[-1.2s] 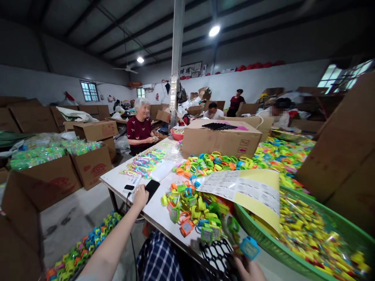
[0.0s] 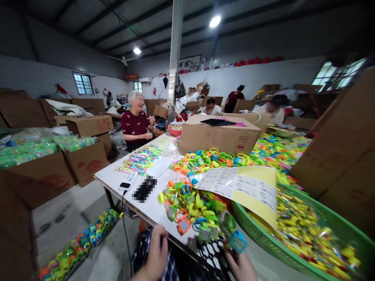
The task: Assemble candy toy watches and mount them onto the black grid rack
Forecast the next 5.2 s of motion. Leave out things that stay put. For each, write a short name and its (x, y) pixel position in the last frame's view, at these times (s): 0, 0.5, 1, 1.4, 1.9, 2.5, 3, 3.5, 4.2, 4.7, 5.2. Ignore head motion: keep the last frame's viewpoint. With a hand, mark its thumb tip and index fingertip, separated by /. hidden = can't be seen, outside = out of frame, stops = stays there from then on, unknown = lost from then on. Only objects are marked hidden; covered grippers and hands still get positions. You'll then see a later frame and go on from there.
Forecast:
black grid rack: (213, 257) outside outside outside outside outside outside outside outside outside outside
blue toy watch: (237, 242) (242, 245) (232, 233) (224, 229) (222, 229) (221, 232) (208, 231) (207, 231) (207, 231) (207, 232) (208, 237)
left hand: (165, 232)/(167, 234) outside outside outside outside (209, 245)/(205, 228) (197, 239)/(197, 234) (193, 239)/(197, 232) (194, 238)/(196, 232) (187, 241)/(190, 240) (189, 241)/(192, 236)
right hand: (225, 249)/(224, 245) (227, 250)/(224, 246) (220, 240)/(218, 236) (216, 239)/(214, 237) (214, 242)/(213, 239) (212, 242)/(207, 233) (202, 244)/(196, 235) (200, 243)/(194, 233) (201, 245)/(193, 232) (201, 244)/(196, 233) (202, 248)/(199, 241)

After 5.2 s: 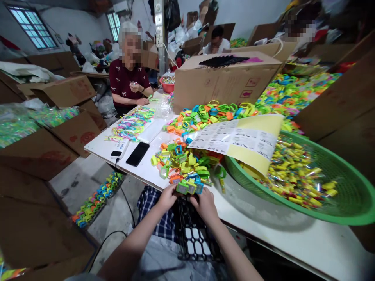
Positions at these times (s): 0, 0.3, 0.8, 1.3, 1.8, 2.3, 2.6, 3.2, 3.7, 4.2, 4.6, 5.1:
black grid rack: (194, 228) (195, 230) (200, 228) (200, 225) (202, 226) (199, 230) (200, 233) (200, 232) (196, 245) (174, 221) (161, 206) (160, 206)
blue toy watch: (199, 187) (198, 188) (196, 184) (195, 185) (196, 185) (196, 185) (197, 186) (196, 187) (191, 199) (166, 184) (149, 175) (152, 174)
blue toy watch: hidden hidden hidden (227, 181) (215, 186) (207, 186) (206, 187) (203, 187) (198, 197) (172, 181) (156, 171) (158, 172)
orange toy watch: hidden hidden hidden hidden hidden hidden hidden hidden (175, 181) (175, 181) (184, 186) (172, 172)
left hand: (181, 193)/(184, 189) (179, 195)/(182, 191) (179, 196)/(181, 192) (179, 197)/(180, 192) (179, 197)/(180, 192) (179, 196)/(181, 192) (189, 203)/(186, 188) (188, 197)/(188, 192) (188, 209)/(184, 202) unknown
right hand: (193, 196)/(190, 191) (196, 194)/(192, 189) (215, 186)/(210, 182) (215, 190)/(211, 186) (200, 188)/(199, 187) (194, 193)/(189, 184) (194, 195)/(188, 187) (193, 195)/(188, 188) (189, 206)/(183, 201) (183, 187)/(181, 182) (193, 181)/(189, 179) (161, 176)/(160, 178)

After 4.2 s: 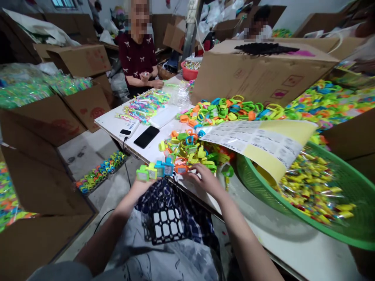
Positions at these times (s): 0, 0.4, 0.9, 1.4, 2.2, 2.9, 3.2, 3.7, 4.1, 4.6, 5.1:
black grid rack: (173, 204) (162, 189) (162, 188) (162, 188) (158, 189) (152, 191) (153, 192) (163, 196) (164, 196) (162, 193) (181, 208)
blue toy watch: (170, 170) (155, 158) (159, 158) (160, 157) (160, 158) (158, 160) (158, 157) (169, 163) (169, 163) (170, 162) (200, 177)
blue toy watch: (177, 168) (163, 156) (165, 157) (166, 157) (167, 158) (165, 161) (164, 159) (175, 165) (176, 164) (176, 164) (206, 181)
orange toy watch: (181, 169) (188, 175) (179, 160) (176, 154) (173, 158) (173, 161) (170, 160) (182, 163) (183, 164) (183, 164) (215, 183)
right hand: (189, 176)/(187, 171) (199, 173)/(195, 170) (168, 161)/(166, 163) (169, 161)/(167, 160) (166, 162)/(164, 159) (164, 169)/(162, 167) (163, 168)/(161, 163) (170, 170)/(170, 162) (171, 169)/(169, 164) (171, 171)/(170, 167) (226, 184)/(227, 183)

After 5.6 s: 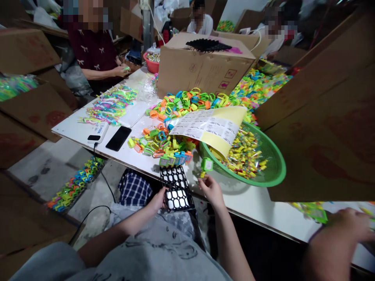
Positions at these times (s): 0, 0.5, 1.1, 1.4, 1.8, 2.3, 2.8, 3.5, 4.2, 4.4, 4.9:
black grid rack: (176, 188) (176, 188) (181, 184) (181, 184) (180, 185) (176, 185) (174, 184) (173, 186) (168, 191) stops
blue toy watch: (178, 158) (180, 155) (177, 156) (177, 155) (177, 155) (172, 155) (171, 154) (172, 154) (174, 156) stops
blue toy watch: (183, 158) (185, 155) (182, 155) (182, 155) (181, 155) (177, 154) (176, 153) (177, 154) (179, 157) stops
orange toy watch: (189, 156) (190, 154) (188, 153) (187, 153) (187, 154) (183, 152) (182, 151) (183, 152) (185, 156) stops
green toy watch: (207, 165) (183, 169) (171, 171) (169, 170) (165, 170) (160, 166) stops
green toy watch: hidden hidden hidden hidden hidden hidden hidden (191, 174) (171, 168) stops
left hand: (165, 186)/(172, 192) (163, 180)/(162, 188) (163, 179)/(164, 173) (163, 179)/(164, 174) (165, 175)/(166, 172) (161, 172)/(161, 169) (161, 171)/(161, 167) (162, 172)/(161, 169) (162, 172)/(162, 171) (161, 171)/(161, 171) (159, 173)/(160, 171)
right hand: (198, 178)/(200, 179) (171, 173)/(171, 171) (168, 177)/(163, 175) (167, 176)/(162, 175) (165, 175)/(160, 174) (188, 159)/(188, 159) unknown

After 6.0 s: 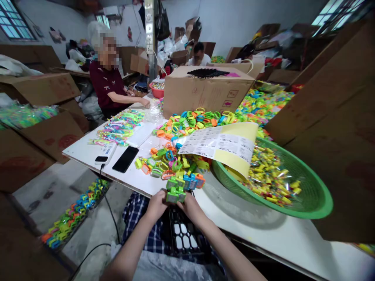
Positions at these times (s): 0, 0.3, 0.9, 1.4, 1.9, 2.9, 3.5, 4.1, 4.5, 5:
black grid rack: (185, 228) (183, 226) (176, 202) hidden hidden (170, 209) (175, 214) (176, 218) (173, 220) (172, 220)
blue toy watch: (187, 182) (186, 182) (169, 179) hidden hidden (168, 171) (173, 174) stops
blue toy watch: (192, 183) (192, 181) (175, 179) hidden hidden (174, 171) (178, 173) (181, 173) stops
orange toy watch: (199, 182) (199, 181) (181, 177) hidden hidden (180, 170) (184, 173) (187, 173) stops
green toy watch: (171, 197) (171, 196) (157, 198) hidden hidden (153, 184) (159, 185) (161, 186) stops
green toy watch: (180, 196) (180, 195) (165, 194) hidden hidden (162, 183) (167, 185) (170, 185) stops
green toy watch: hidden hidden (200, 182) (200, 182) (200, 182) (200, 182) (195, 181) (183, 186) (181, 187) (179, 187)
left hand: (171, 199)/(174, 200) (169, 201)/(173, 198) (161, 199)/(159, 194) unknown
right hand: (178, 200)/(171, 200) (177, 204)/(172, 197) (236, 217)/(217, 208) unknown

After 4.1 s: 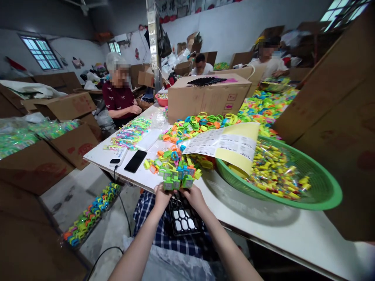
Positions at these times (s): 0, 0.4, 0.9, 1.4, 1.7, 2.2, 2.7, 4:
green toy watch: (168, 184) (169, 185) (168, 186) (168, 186) (168, 187) (167, 185) (163, 188) (165, 192)
green toy watch: (176, 183) (177, 184) (176, 185) (176, 185) (176, 186) (175, 184) (171, 187) (173, 190)
green toy watch: (187, 183) (186, 184) (184, 184) (184, 185) (183, 186) (182, 184) (177, 186) (180, 190)
yellow toy watch: (197, 174) (197, 174) (197, 174) (197, 174) (197, 174) (197, 174) (200, 175) (190, 186)
left hand: (174, 191)/(172, 188) (171, 191)/(172, 188) (172, 191)/(172, 188) (169, 193)/(171, 189) (169, 192)/(171, 188) (171, 192)/(170, 189) (169, 220)/(170, 215) (172, 227)/(174, 250)
right hand: (181, 189)/(179, 188) (181, 189)/(179, 190) (181, 190)/(180, 189) (179, 193)/(177, 188) (180, 193)/(178, 191) (183, 193)/(181, 191) (193, 186)/(194, 185) (183, 197)/(183, 198)

